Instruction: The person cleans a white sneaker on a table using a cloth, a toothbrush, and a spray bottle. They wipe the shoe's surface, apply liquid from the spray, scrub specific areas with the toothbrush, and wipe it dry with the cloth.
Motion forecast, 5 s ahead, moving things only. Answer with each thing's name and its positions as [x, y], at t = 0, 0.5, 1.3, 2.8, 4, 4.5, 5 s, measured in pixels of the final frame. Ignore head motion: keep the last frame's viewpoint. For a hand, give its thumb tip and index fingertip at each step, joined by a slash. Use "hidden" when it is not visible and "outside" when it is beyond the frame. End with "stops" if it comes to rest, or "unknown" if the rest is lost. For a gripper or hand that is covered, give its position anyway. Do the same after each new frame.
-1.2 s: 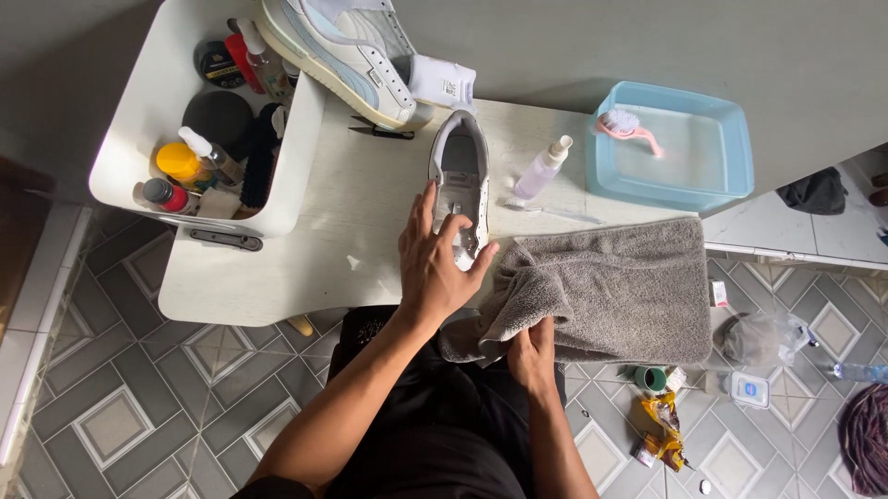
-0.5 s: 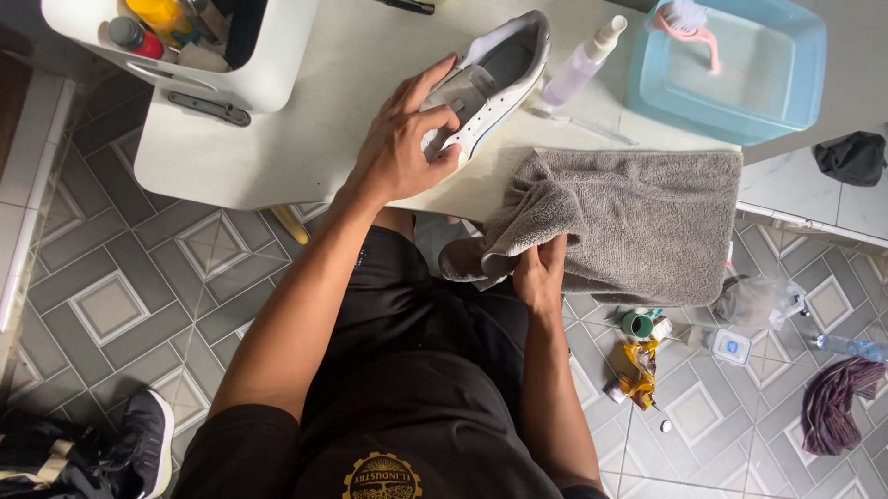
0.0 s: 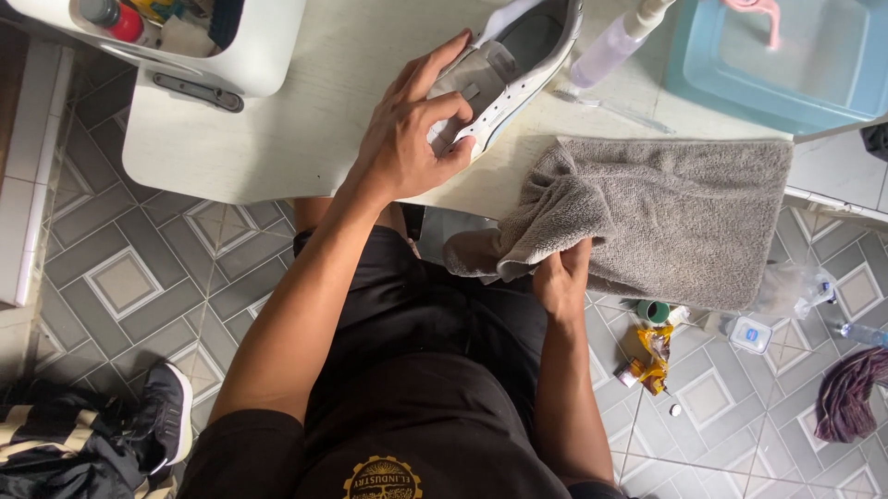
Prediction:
white sneaker with light blue stripe: [488, 83] [479, 83] [478, 82] [488, 64] [492, 29] [496, 69] [494, 111]
left hand: [468, 137]/[458, 130] [467, 138]/[458, 132] [466, 131]/[455, 128] [467, 128]/[467, 69] [468, 71]/[463, 18] [462, 112]/[473, 68] [545, 89]/[530, 45]
right hand: [546, 230]/[547, 221] [541, 231]/[540, 224] [537, 234]/[535, 231] [547, 232]/[549, 220] [540, 248]/[541, 236] [546, 235]/[545, 218] [540, 211]/[523, 215]

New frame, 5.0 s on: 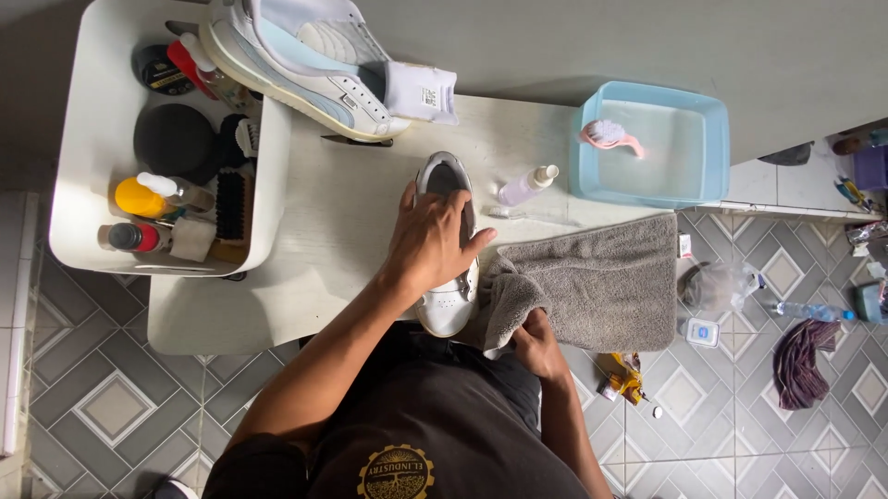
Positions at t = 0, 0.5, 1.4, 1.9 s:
white sneaker with light blue stripe: [450, 249] [441, 243] [427, 267] [431, 280]
left hand: [484, 233]/[466, 197] [439, 217]/[435, 179] [415, 224]/[436, 195] [414, 260]/[444, 234]

